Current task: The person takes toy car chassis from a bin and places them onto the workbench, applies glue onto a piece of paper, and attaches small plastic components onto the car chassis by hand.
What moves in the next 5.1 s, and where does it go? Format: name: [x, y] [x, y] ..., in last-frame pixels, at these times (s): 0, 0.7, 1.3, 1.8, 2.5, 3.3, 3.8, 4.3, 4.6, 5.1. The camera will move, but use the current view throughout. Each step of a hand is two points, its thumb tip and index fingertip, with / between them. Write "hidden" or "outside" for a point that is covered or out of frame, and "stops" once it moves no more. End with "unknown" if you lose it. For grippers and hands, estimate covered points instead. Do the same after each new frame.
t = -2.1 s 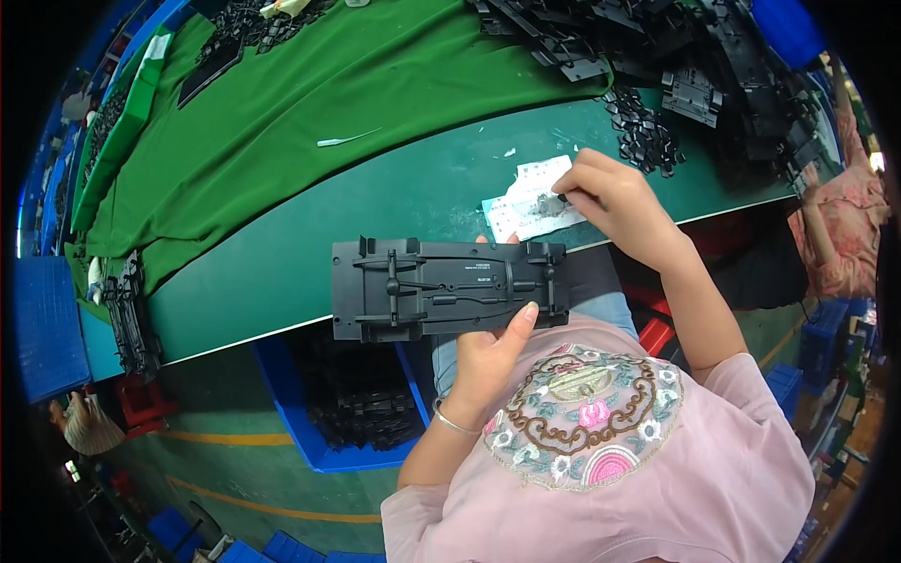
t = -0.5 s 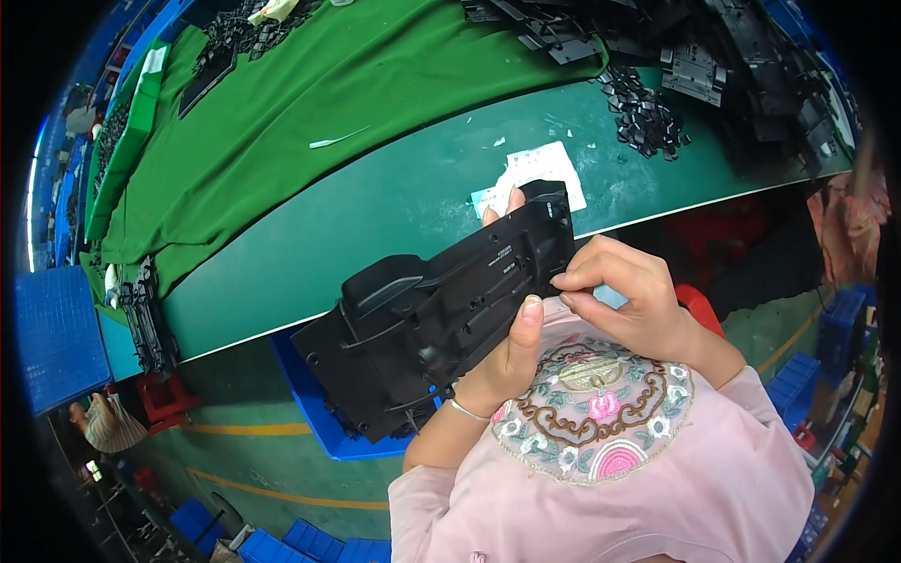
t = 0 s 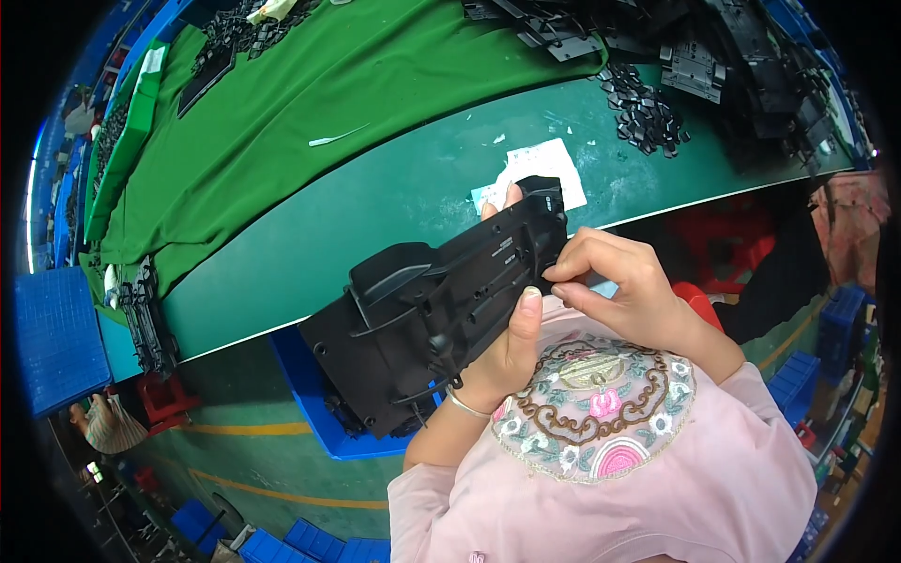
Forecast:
black toy car chassis: [439, 304] [392, 269] [288, 168] [283, 161] [291, 164] stops
black toy car chassis: hidden hidden [505, 2] [573, 39] [442, 243] [454, 241] [432, 250] [430, 251] [429, 250] [448, 247]
small black plastic piece: hidden hidden hidden hidden hidden [605, 85] [564, 186] [547, 187] [559, 184] [596, 190]
left hand: [551, 297]/[482, 202] [464, 250]/[422, 194] [290, 175]/[309, 156] [303, 165]/[310, 155] [471, 251]/[468, 198] [496, 246]/[491, 202] [463, 249]/[466, 213] [461, 249]/[463, 216] [461, 251]/[462, 217] [502, 256]/[488, 205]
right hand: [561, 291]/[564, 275] [576, 263]/[575, 227] [553, 62]/[546, 17] [655, 74]/[627, 69] [581, 302]/[552, 257] [611, 95]/[618, 89] [582, 191]/[576, 179] [568, 193]/[564, 181] [577, 189]/[571, 179] [609, 197]/[605, 178]

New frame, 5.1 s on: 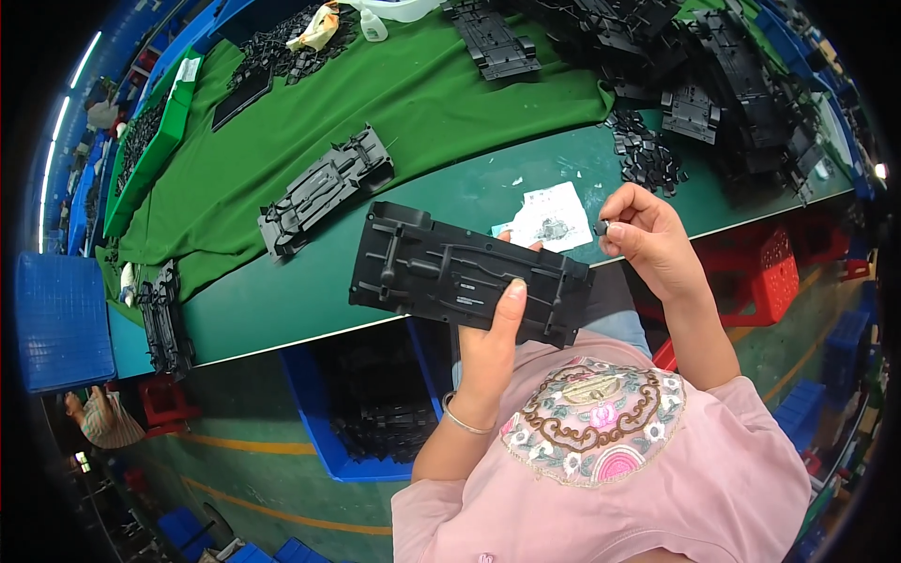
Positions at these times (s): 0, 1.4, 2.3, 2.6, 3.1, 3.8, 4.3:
black toy car chassis: [469, 276] [578, 299] [520, 310] [512, 333] [517, 327] [524, 333] [539, 338]
small black plastic piece: [600, 228] [650, 228] [652, 265] [627, 276] stops
left hand: [517, 284]/[505, 240] [539, 275]/[573, 278] [581, 318]/[580, 300] [586, 328]/[586, 314] [589, 322]/[587, 306] [597, 325]/[588, 287] [598, 326]/[588, 277]
right hand: [611, 234]/[608, 217] [655, 234]/[657, 224] [651, 279]/[664, 262] [627, 290]/[640, 276] [624, 281]/[637, 266] stops

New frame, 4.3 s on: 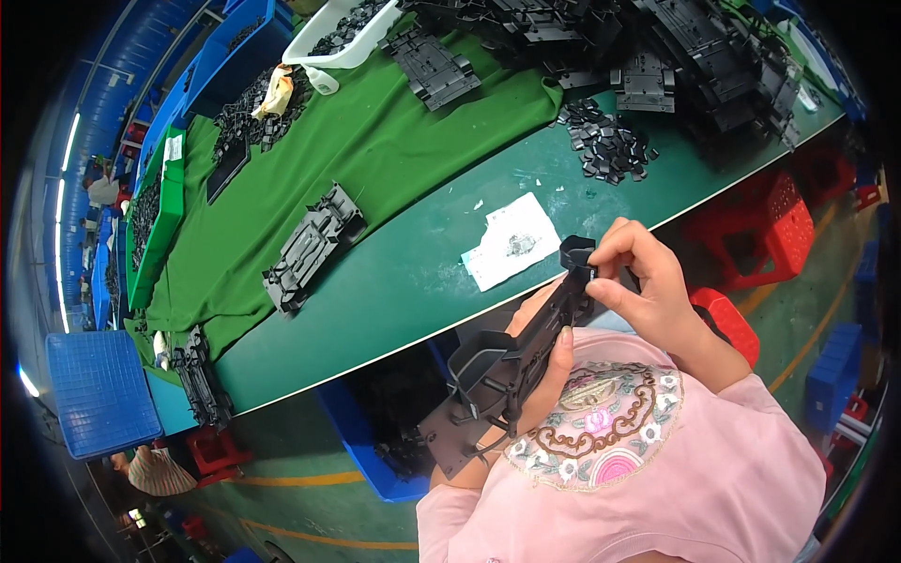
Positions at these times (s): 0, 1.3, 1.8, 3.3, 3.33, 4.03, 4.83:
black toy car chassis: [514, 355] [448, 340] [440, 349] [441, 340] [438, 341] [448, 346] [439, 314]
small black plastic piece: hidden [601, 163] [536, 235] [543, 302] [543, 302] [539, 309] hidden
left hand: [569, 335]/[556, 287] [486, 337]/[471, 312] [468, 347]/[451, 320] [506, 325]/[514, 301] [506, 325]/[513, 301] [511, 328]/[511, 308] [477, 309]/[491, 288]
right hand: [593, 285]/[600, 269] [604, 164]/[609, 157] [551, 232]/[549, 224] [554, 311]/[554, 297] [555, 310]/[554, 297] [554, 314]/[550, 301] [556, 244]/[546, 235]

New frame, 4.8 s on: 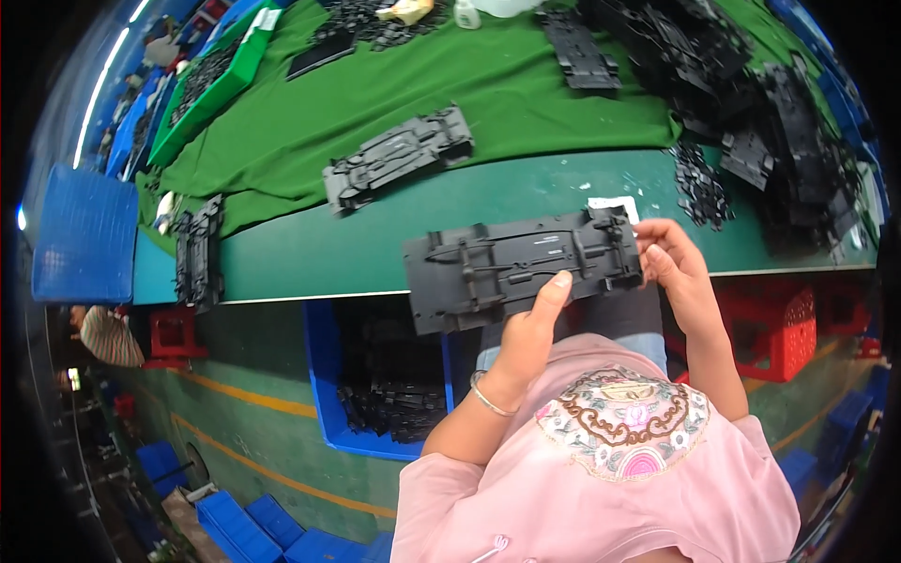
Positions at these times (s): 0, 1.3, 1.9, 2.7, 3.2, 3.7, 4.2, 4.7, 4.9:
black toy car chassis: [398, 156] [405, 144] [274, 206] [218, 238] [224, 243] stops
black toy car chassis: [524, 267] [428, 208] [428, 208] [428, 208] [421, 206] [251, 237] stops
black toy car chassis: [577, 49] [577, 49] [577, 49] [577, 49] [577, 49] [585, 36] [550, 221] [645, 282] [618, 288]
left hand: [562, 277]/[576, 264] [392, 163]/[369, 124] [265, 212]/[252, 217] [245, 247]/[222, 245] [387, 262]/[349, 203] [270, 268]/[228, 262] [595, 242]/[594, 191] [564, 312]/[609, 234] [546, 309]/[606, 236]
right hand: [650, 250]/[639, 238] [715, 261]/[708, 253] [713, 247]/[707, 241] [714, 248]/[708, 242] [643, 157]/[654, 124] [588, 83]/[602, 64] [612, 324]/[618, 258] [719, 303]/[677, 211] [713, 308]/[666, 248]

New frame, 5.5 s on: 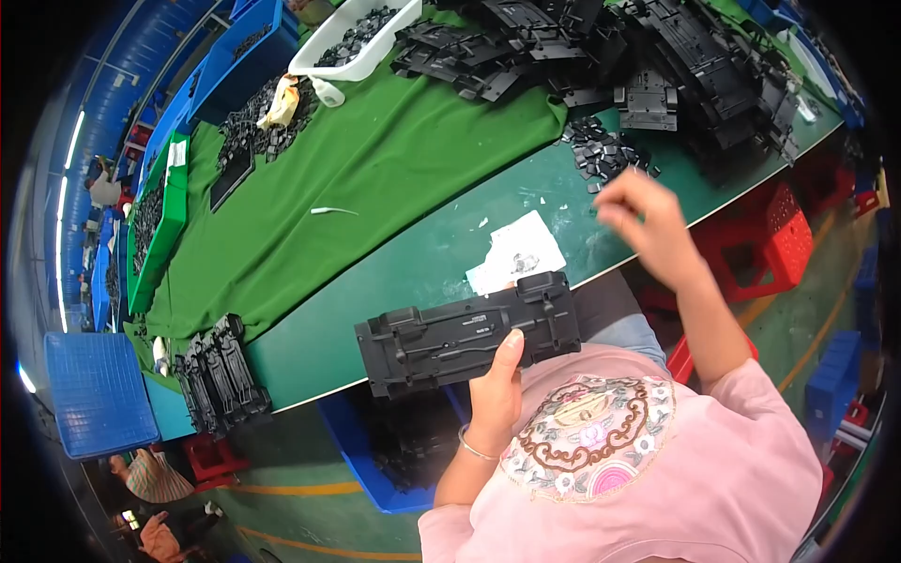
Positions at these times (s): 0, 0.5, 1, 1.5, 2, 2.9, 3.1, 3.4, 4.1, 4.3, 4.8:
black toy car chassis: [467, 335] [449, 353] [443, 367] [444, 367] [463, 369] [472, 374] [474, 377] [479, 382] [475, 354] [473, 358] [458, 354]
small black plastic piece: hidden [598, 193] [535, 248] [532, 248] [560, 288] [544, 299] [545, 300] [543, 302] hidden hidden hidden
small black plastic piece: hidden hidden hidden hidden hidden hidden hidden hidden hidden [605, 195] [560, 247]
left hand: [515, 335]/[504, 295] [502, 346]/[482, 306] [510, 345]/[484, 310] [514, 347]/[498, 322] [545, 351]/[538, 333] [554, 349]/[543, 326] [554, 348]/[544, 325] [553, 349]/[539, 321] [543, 349]/[535, 334] [529, 351]/[522, 337] [513, 342]/[502, 323]
right hand: [607, 230]/[602, 214] [608, 197]/[609, 185] [551, 251]/[541, 243] [551, 251]/[540, 244] [567, 296]/[567, 276] [554, 303]/[555, 291] [555, 304]/[556, 293] [554, 306]/[554, 295] [623, 196]/[627, 185] [613, 201]/[620, 191] [571, 252]/[570, 245]

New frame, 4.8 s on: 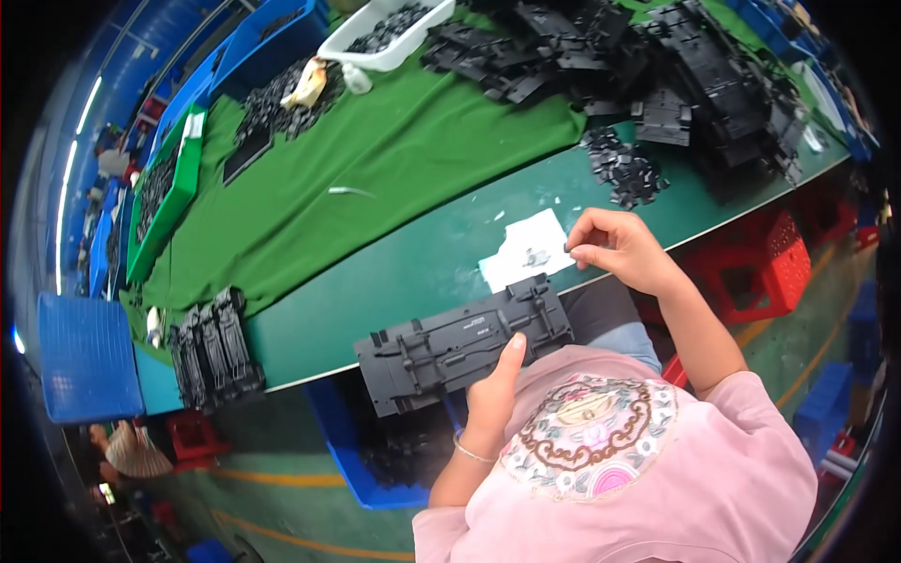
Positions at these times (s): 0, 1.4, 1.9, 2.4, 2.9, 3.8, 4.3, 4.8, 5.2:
black toy car chassis: [463, 345] [443, 350] [445, 359] [452, 364] [456, 367] [469, 326] [276, 299] [258, 315] [256, 329]
black toy car chassis: hidden hidden hidden hidden hidden [476, 57] [476, 57] [473, 48] [494, 66]
small black plastic piece: [567, 249] [557, 318] [545, 331] [541, 333] [544, 328] hidden hidden hidden hidden
left hand: [516, 338]/[506, 320] [498, 338]/[516, 308] [515, 345]/[522, 315] [520, 340]/[524, 314] [528, 344]/[526, 322] [451, 383]/[392, 326] [301, 328]/[253, 312] [279, 324]/[240, 318] [368, 287]/[365, 270]
right hand: [577, 255]/[577, 248] [565, 322]/[562, 305] [560, 336]/[556, 322] [558, 339]/[555, 326] [558, 341]/[554, 321] [560, 267]/[544, 258] [520, 119]/[516, 88] [471, 78]/[481, 55] [504, 85]/[511, 80]

